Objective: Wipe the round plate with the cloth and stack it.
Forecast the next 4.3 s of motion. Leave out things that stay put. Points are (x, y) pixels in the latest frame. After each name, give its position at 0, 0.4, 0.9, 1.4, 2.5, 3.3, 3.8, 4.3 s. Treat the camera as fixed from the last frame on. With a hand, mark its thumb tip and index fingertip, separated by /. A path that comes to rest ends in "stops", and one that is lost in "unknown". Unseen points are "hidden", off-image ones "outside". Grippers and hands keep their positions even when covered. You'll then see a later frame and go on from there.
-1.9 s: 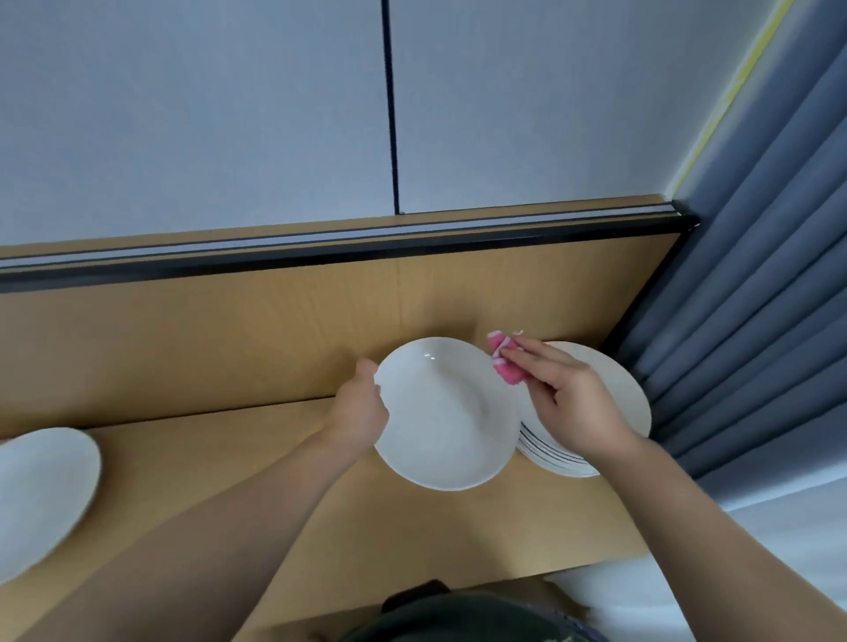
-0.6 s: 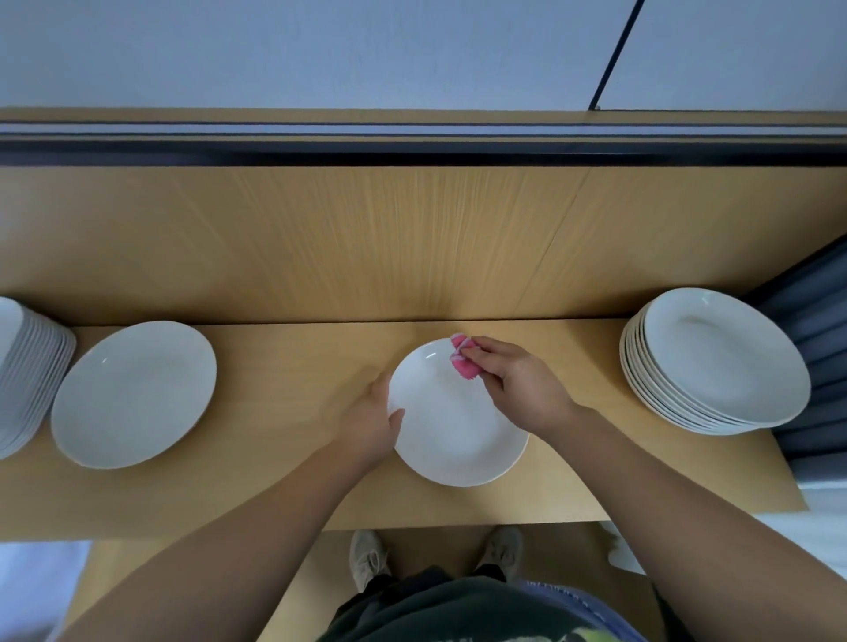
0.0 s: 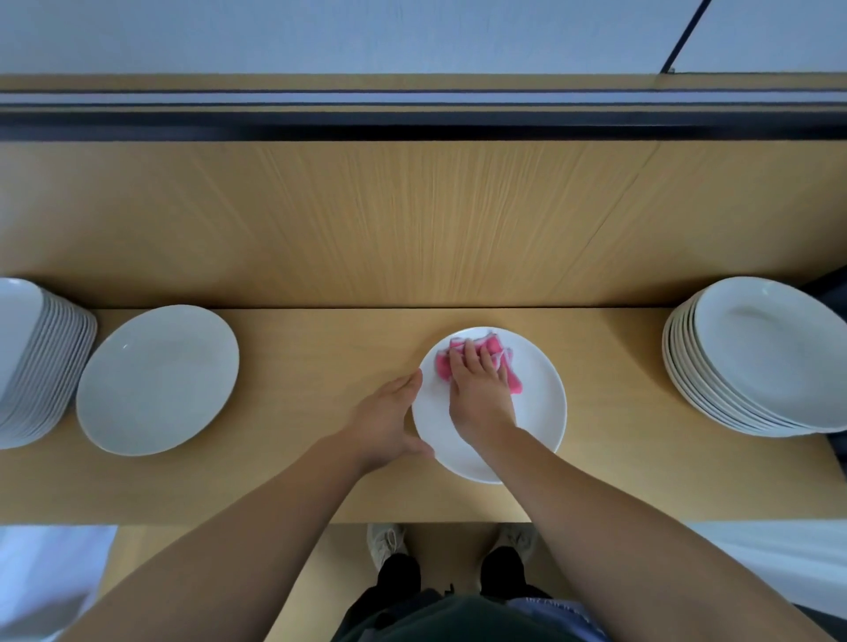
pink cloth: (479, 360) (459, 401) (473, 432) (504, 454) (476, 350) (528, 383) (544, 420) (594, 378)
left hand: (438, 447)/(419, 361) (436, 445)/(416, 360) (442, 445)/(431, 364) (441, 444)/(431, 365) (425, 410)/(443, 414) (417, 417)/(434, 421) (413, 421)/(444, 415) (542, 444)/(520, 421)
right hand: (461, 378)/(456, 338) (424, 430)/(416, 400) (472, 451)/(440, 438) (528, 443)/(489, 441) (512, 391)/(487, 368) (536, 419)/(508, 383) (565, 433)/(537, 437) (607, 390)/(574, 388)

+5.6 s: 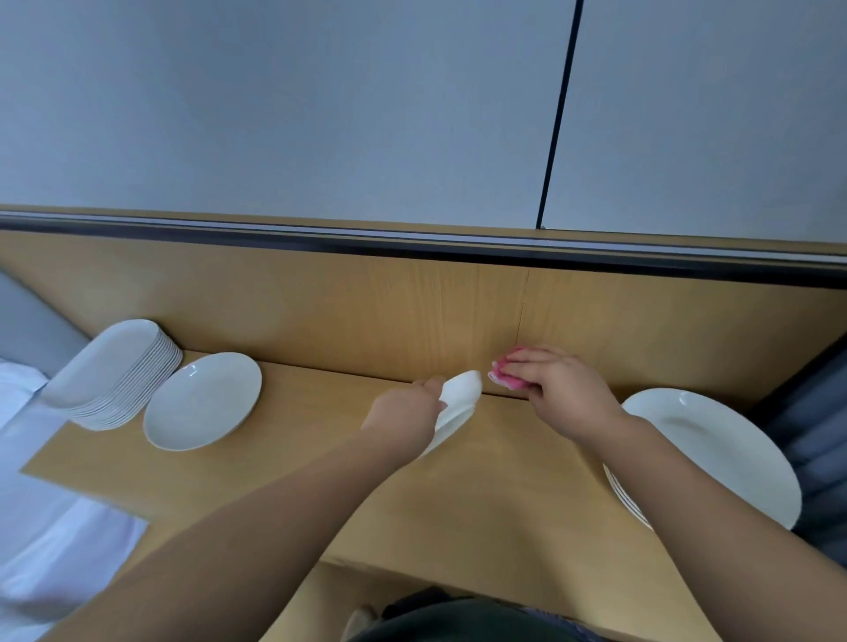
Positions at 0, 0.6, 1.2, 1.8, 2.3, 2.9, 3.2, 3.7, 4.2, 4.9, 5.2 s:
white round plate: (447, 410) (383, 401) (349, 422) (354, 424) (367, 442) (372, 443) (378, 447) (383, 442) (390, 449) stops
pink cloth: (507, 373) (425, 360) (355, 370) (387, 389) (381, 401) (417, 414) (410, 408) (426, 417) (426, 415) (440, 432) (446, 450)
left hand: (438, 396)/(435, 386) (361, 397)/(362, 345) (326, 426)/(327, 375) (334, 450)/(339, 383) (350, 461)/(350, 395) (358, 470)/(352, 397) (357, 464)/(360, 407) (366, 463)/(358, 402) (369, 463)/(367, 410) (366, 467)/(373, 422) (369, 474)/(372, 419)
right hand: (524, 380)/(495, 366) (433, 366)/(412, 359) (374, 389)/(344, 359) (407, 404)/(380, 374) (406, 409)/(368, 391) (417, 413)/(411, 394) (417, 413)/(402, 395) (431, 428)/(425, 397) (435, 424)/(420, 400) (445, 444)/(434, 419) (447, 471)/(438, 439)

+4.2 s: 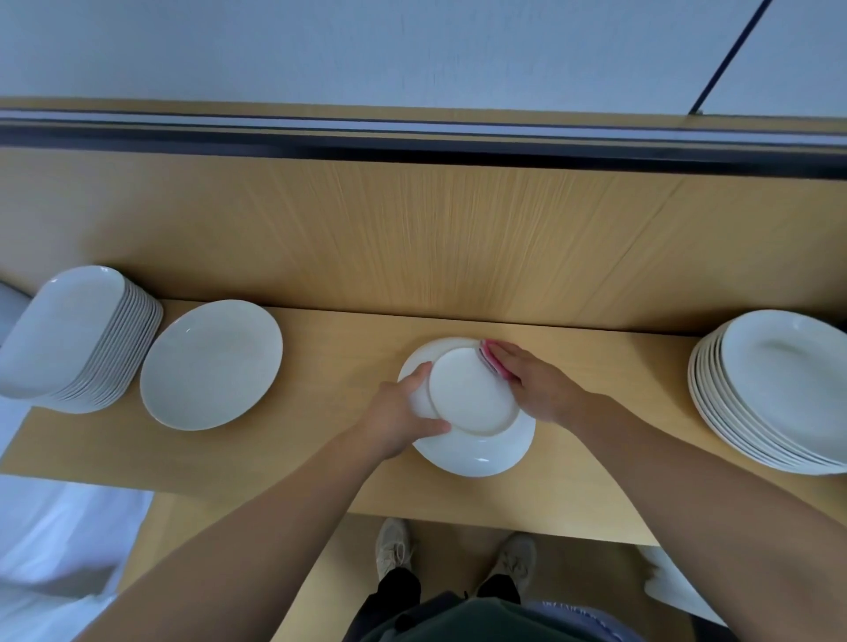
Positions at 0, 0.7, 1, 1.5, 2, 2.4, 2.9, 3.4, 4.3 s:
white round plate: (467, 405) (471, 412) (470, 412) (479, 410) (479, 408) (483, 408) (501, 407) (532, 396) (288, 384)
pink cloth: (495, 359) (517, 378) (526, 396) (481, 367) (503, 421) (496, 377) (522, 370) (566, 346) (439, 356)
left hand: (450, 425)/(427, 361) (454, 433)/(439, 375) (451, 436)/(434, 370) (464, 432)/(448, 365) (458, 429)/(443, 363) (461, 430)/(447, 364) (485, 418)/(462, 362) (510, 376)/(501, 339) (295, 432)/(312, 413)
right hand: (508, 369)/(484, 342) (526, 391)/(506, 364) (530, 419)/(514, 385) (484, 402)/(463, 360) (536, 446)/(488, 424) (519, 389)/(481, 369) (541, 384)/(508, 369) (598, 368)/(561, 343) (474, 366)/(434, 355)

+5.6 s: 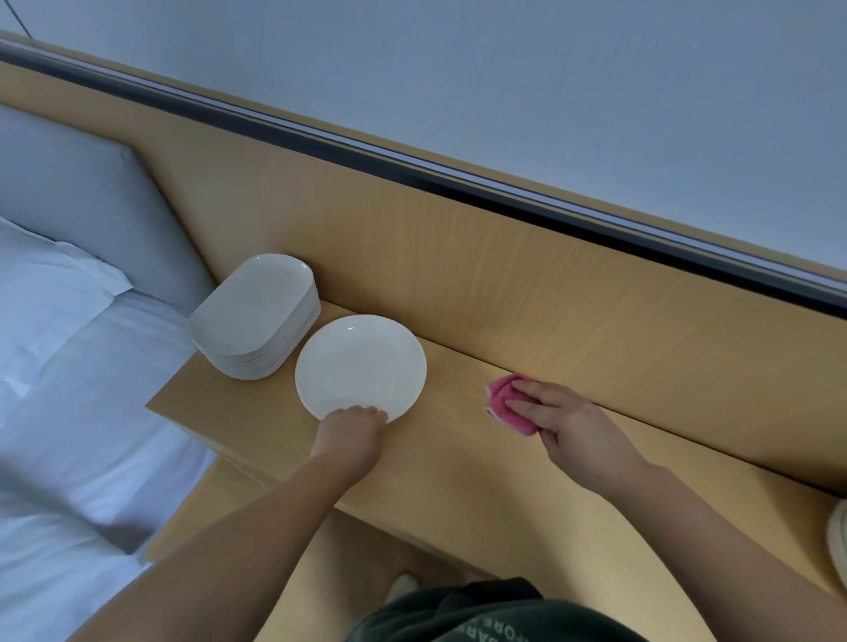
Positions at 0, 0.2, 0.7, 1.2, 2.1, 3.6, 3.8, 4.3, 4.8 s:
white round plate: outside outside outside outside outside (685, 517) (678, 515) (672, 511) (666, 501)
pink cloth: (511, 402) (542, 407) (842, 522) outside outside (715, 471) (704, 471) (638, 459) (606, 454)
left hand: (374, 419)/(382, 420) (422, 400)/(423, 392) (668, 439)/(660, 429) outside outside (571, 469)/(573, 448) (569, 467)/(570, 449) (572, 481)/(561, 440) (575, 533)/(562, 444)
right hand: (543, 428)/(507, 402) (574, 436)/(540, 405) outside/(845, 518) outside outside (743, 506)/(720, 470) (731, 506)/(705, 470) (668, 486)/(633, 454) (601, 486)/(588, 434)

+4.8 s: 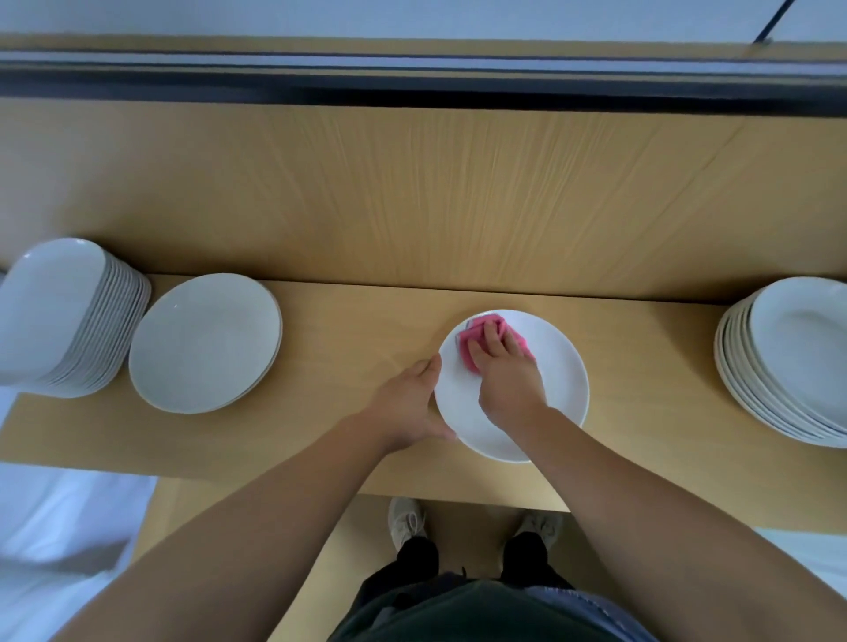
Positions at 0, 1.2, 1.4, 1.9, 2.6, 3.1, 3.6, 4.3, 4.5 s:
white round plate: (512, 385) (512, 388) (511, 387) (507, 387) (506, 391) (513, 390) (520, 388) (603, 391) (662, 417)
pink cloth: (490, 342) (486, 345) (486, 346) (530, 365) (496, 429) (546, 419) (586, 382) (635, 323) (663, 302)
left hand: (462, 432)/(441, 346) (465, 421)/(461, 378) (463, 421)/(462, 391) (448, 442)/(425, 430) (457, 425)/(440, 412) (470, 441)/(462, 409) (513, 443)/(527, 410) (551, 386)/(543, 368) (595, 389)/(568, 380)
right hand: (490, 374)/(469, 327) (507, 365)/(468, 357) (507, 368)/(467, 347) (540, 390)/(520, 354) (496, 478)/(481, 428) (579, 430)/(525, 412) (615, 391)/(566, 376) (676, 338)/(621, 315) (702, 316)/(652, 292)

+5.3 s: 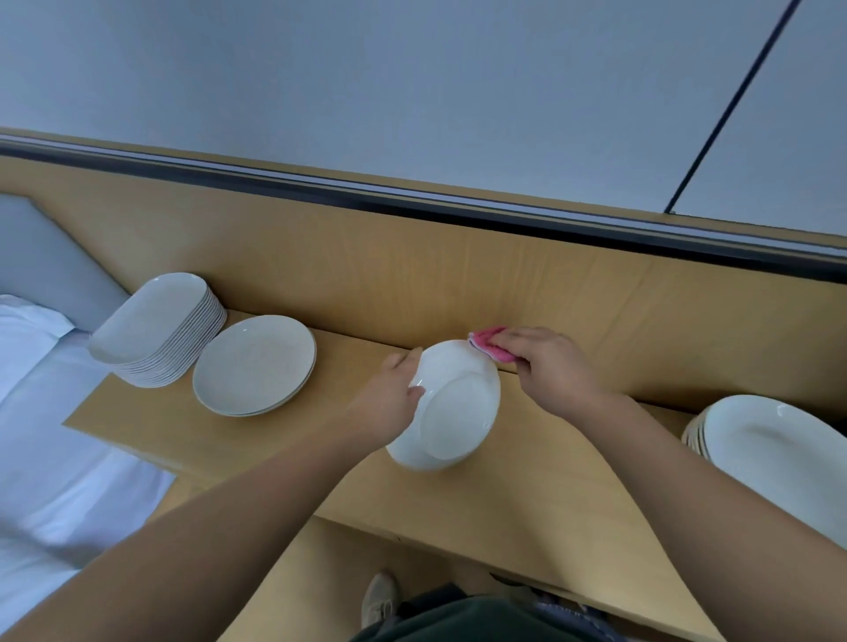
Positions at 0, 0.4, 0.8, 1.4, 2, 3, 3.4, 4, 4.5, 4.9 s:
white round plate: (445, 405) (413, 406) (408, 408) (412, 428) (416, 436) (438, 428) (435, 428) (437, 427) stops
pink cloth: (491, 344) (419, 345) (423, 358) (425, 377) (466, 408) (487, 402) (477, 393) (483, 409) (450, 392) (444, 428)
left hand: (423, 382)/(423, 341) (390, 417)/(396, 366) (383, 414)/(387, 368) (393, 445)/(394, 376) (403, 458)/(391, 385) (422, 442)/(409, 382) (417, 445)/(407, 386) (425, 449)/(412, 389) (423, 441)/(414, 381) (424, 442)/(412, 381)
right hand: (509, 353)/(479, 341) (443, 358)/(408, 340) (452, 379)/(417, 347) (456, 393)/(410, 368) (477, 430)/(456, 397) (499, 427)/(481, 388) (487, 413)/(461, 385) (500, 442)/(480, 398) (448, 425)/(438, 377) (467, 455)/(433, 417)

